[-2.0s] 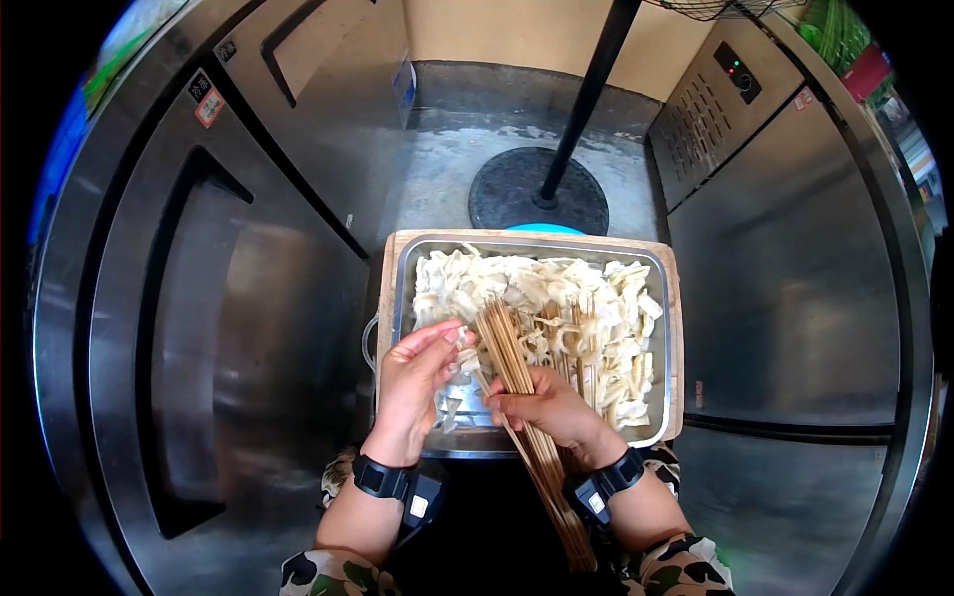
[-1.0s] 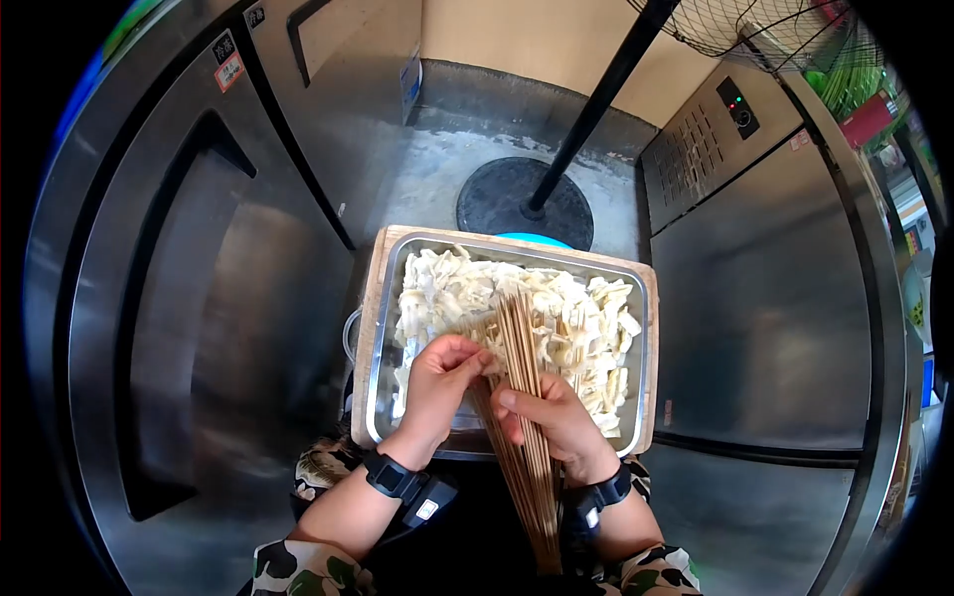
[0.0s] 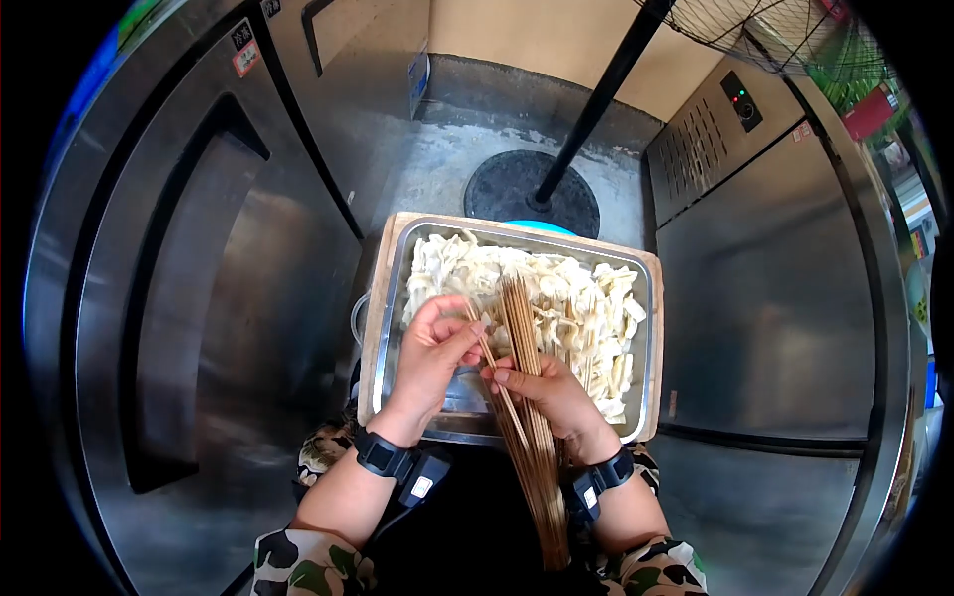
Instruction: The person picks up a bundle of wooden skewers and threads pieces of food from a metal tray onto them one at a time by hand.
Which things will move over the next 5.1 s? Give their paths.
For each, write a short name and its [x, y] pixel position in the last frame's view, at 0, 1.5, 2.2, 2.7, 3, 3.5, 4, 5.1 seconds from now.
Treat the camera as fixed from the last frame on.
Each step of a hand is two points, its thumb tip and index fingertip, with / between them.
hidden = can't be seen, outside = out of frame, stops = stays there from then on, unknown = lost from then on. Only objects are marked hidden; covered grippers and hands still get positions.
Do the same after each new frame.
bundle of wooden skewers: [535, 417] [550, 445] [547, 438] [541, 430] [540, 429] [535, 427] stops
pale food strip: hidden hidden hidden [455, 305] [451, 289] [457, 294] [467, 315] [483, 345]
single wooden skewer: [514, 417] [528, 442] [526, 435] [520, 428] [517, 427] [515, 425] [508, 423] [516, 435]
left hand: [480, 324]/[476, 309] [430, 377]/[438, 366] [444, 385]/[449, 373] [448, 308]/[452, 292] [454, 302]/[445, 278] [460, 308]/[463, 297] [457, 302]/[454, 290] [419, 396]/[421, 386]
right hand: [500, 372]/[491, 369] [509, 384]/[508, 383] [506, 382]/[505, 381] [501, 380]/[498, 382] stops

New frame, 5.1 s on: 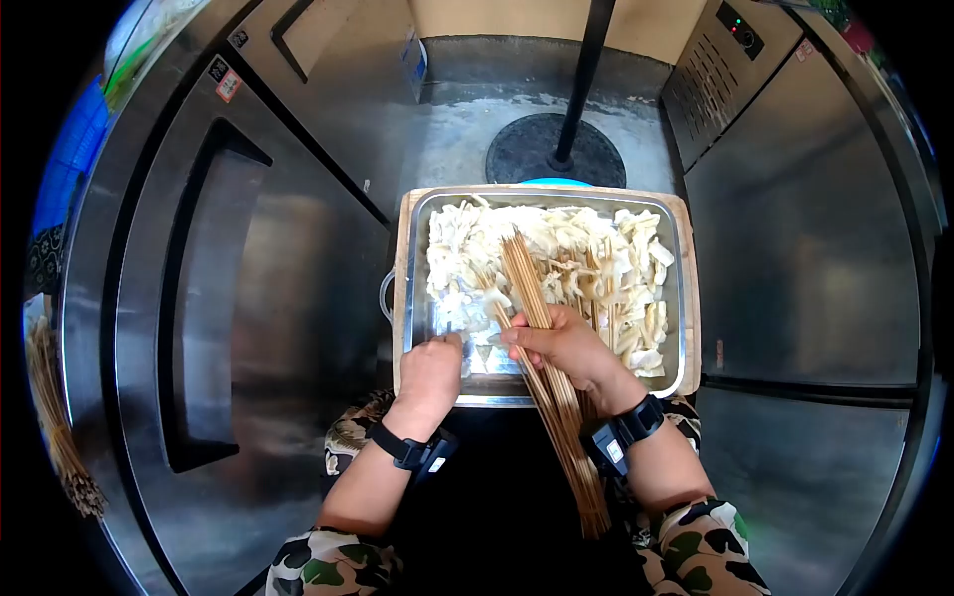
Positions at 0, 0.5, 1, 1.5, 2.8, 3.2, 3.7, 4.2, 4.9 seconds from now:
pale food strip: [496, 302] [490, 300] [487, 303] [487, 301] [482, 303] [480, 302] [479, 305] [494, 310] [517, 300]
pale food strip: hidden [457, 305] [455, 264] [463, 276] [467, 282] [462, 278] [466, 286] [487, 303] [508, 290]
single wooden skewer: [538, 392] [532, 384] [531, 384] [527, 379] [523, 376] [521, 375] [519, 374] [525, 374] [542, 381]
left hand: [447, 363]/[448, 353] [455, 301]/[452, 299] [456, 264]/[456, 254] [461, 275]/[467, 268] [460, 271]/[462, 261] [453, 268]/[455, 260] [456, 275]/[464, 269] [479, 292]/[482, 283] [506, 309]/[506, 300]
right hand: [508, 333]/[512, 335] [505, 334]/[509, 337] [500, 338]/[503, 337] [500, 336]/[501, 338] [496, 340]/[499, 337] [496, 340]/[499, 338] [493, 341]/[495, 339] [502, 331]/[501, 331] [530, 321]/[532, 316]

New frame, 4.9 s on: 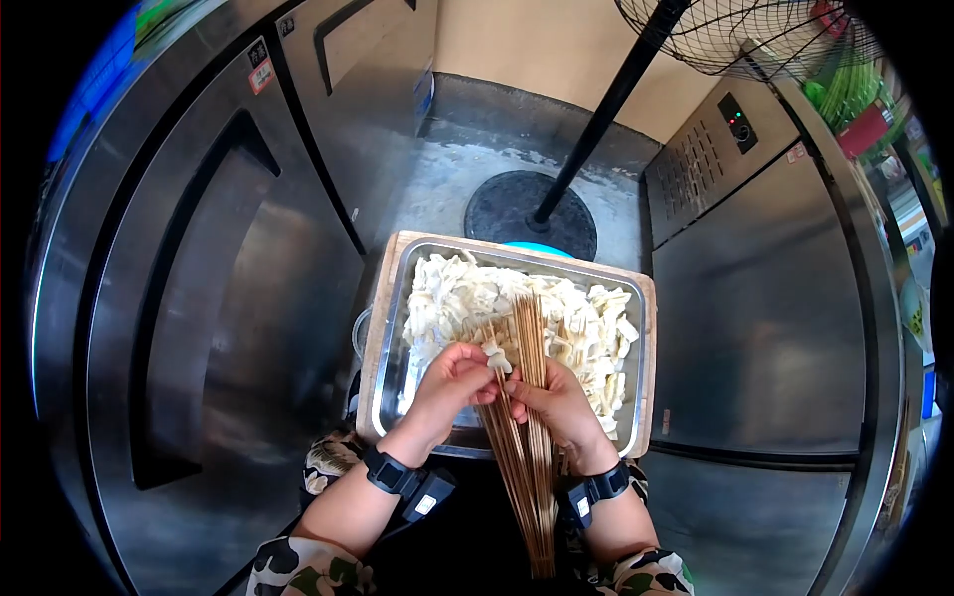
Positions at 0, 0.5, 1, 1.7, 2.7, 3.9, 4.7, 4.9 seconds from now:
bundle of wooden skewers: [538, 429] [522, 443] [522, 437] [534, 436] stops
left hand: [488, 370]/[489, 361] [524, 379]/[521, 375] [488, 348]/[490, 348] [474, 350]/[472, 343] [460, 333]/[465, 317] [444, 365]/[449, 345] [439, 341]/[437, 339] [436, 311]/[440, 309]
right hand: [510, 384]/[512, 379] [507, 429]/[495, 447] [493, 405]/[483, 409] [503, 393]/[497, 391] [502, 406]/[503, 406] stops

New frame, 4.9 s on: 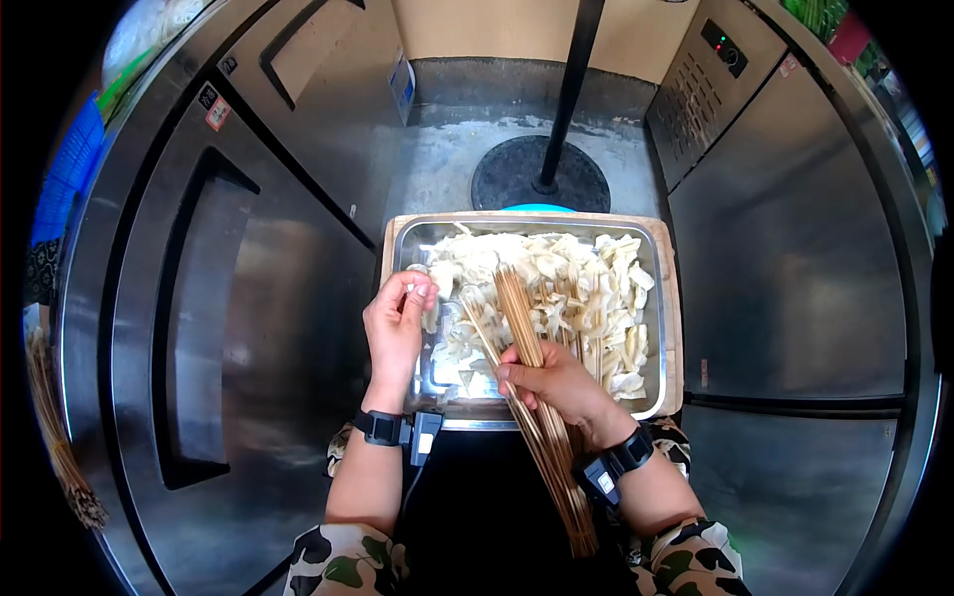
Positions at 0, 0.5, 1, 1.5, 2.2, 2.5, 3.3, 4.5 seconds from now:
pale food strip: hidden hidden hidden [445, 306] [438, 281] [443, 282] [450, 298] [454, 306]
left hand: [427, 287]/[430, 284] [438, 330]/[439, 316] [441, 326]/[442, 310] [446, 311]/[439, 298] [440, 289]/[438, 282] [444, 295]/[441, 279] [444, 295]/[444, 281] [445, 303]/[446, 290]

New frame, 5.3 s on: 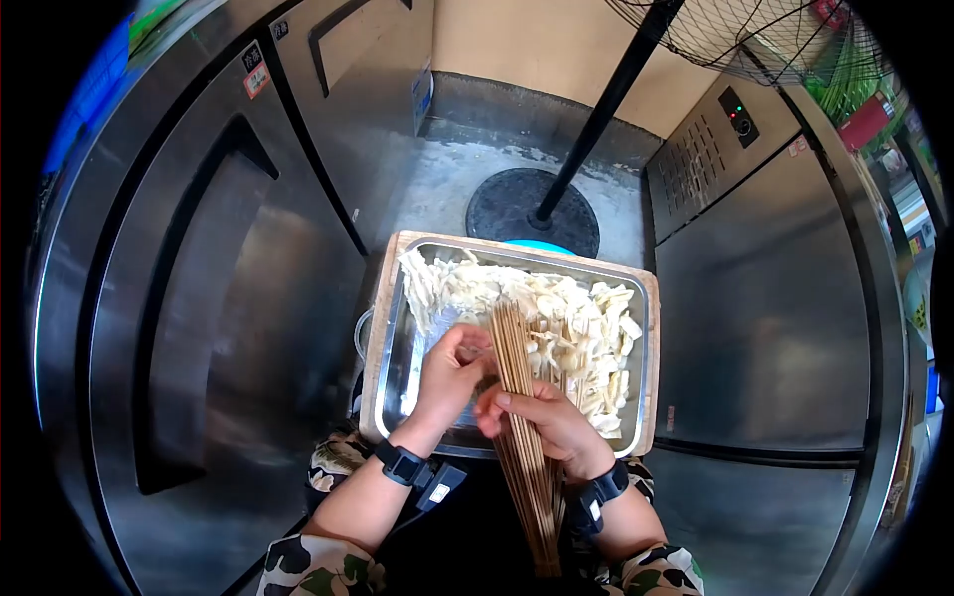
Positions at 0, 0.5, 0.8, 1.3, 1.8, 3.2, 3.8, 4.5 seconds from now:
pale food strip: hidden hidden hidden hidden hidden [445, 311] [461, 330] [461, 336]
single wooden skewer: hidden [496, 425] [502, 431] [513, 441] [512, 436] [503, 436] stops
left hand: [491, 349]/[485, 337] [472, 337]/[473, 334] [474, 340]/[469, 315] [446, 359]/[445, 346] [456, 381]/[462, 361] [453, 323]/[455, 320] [460, 342]/[466, 339] [454, 327]/[461, 322]

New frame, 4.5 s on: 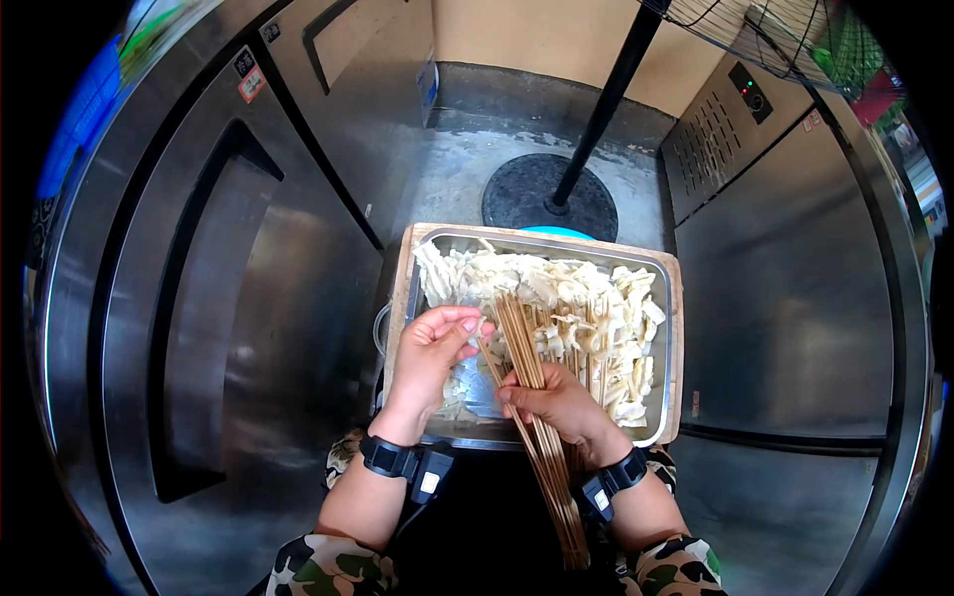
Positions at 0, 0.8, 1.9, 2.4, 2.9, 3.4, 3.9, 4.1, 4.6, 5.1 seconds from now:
pale food strip: hidden hidden hidden hidden hidden hidden [459, 307] [466, 301] [470, 311] [477, 324]
left hand: [472, 319]/[478, 314] [474, 324]/[479, 309] [508, 349]/[497, 328] [495, 326]/[496, 329] [446, 328]/[447, 316] [449, 375]/[450, 361] [458, 318]/[460, 304] [467, 311]/[468, 296] [471, 318]/[474, 311] [468, 316]/[476, 310]
right hand: [502, 393]/[502, 390] [503, 392]/[503, 389] [525, 393]/[517, 404] [508, 393]/[499, 390] [518, 390]/[514, 391] [524, 390]/[520, 392] [509, 397]/[506, 398] [504, 397]/[504, 396] stops

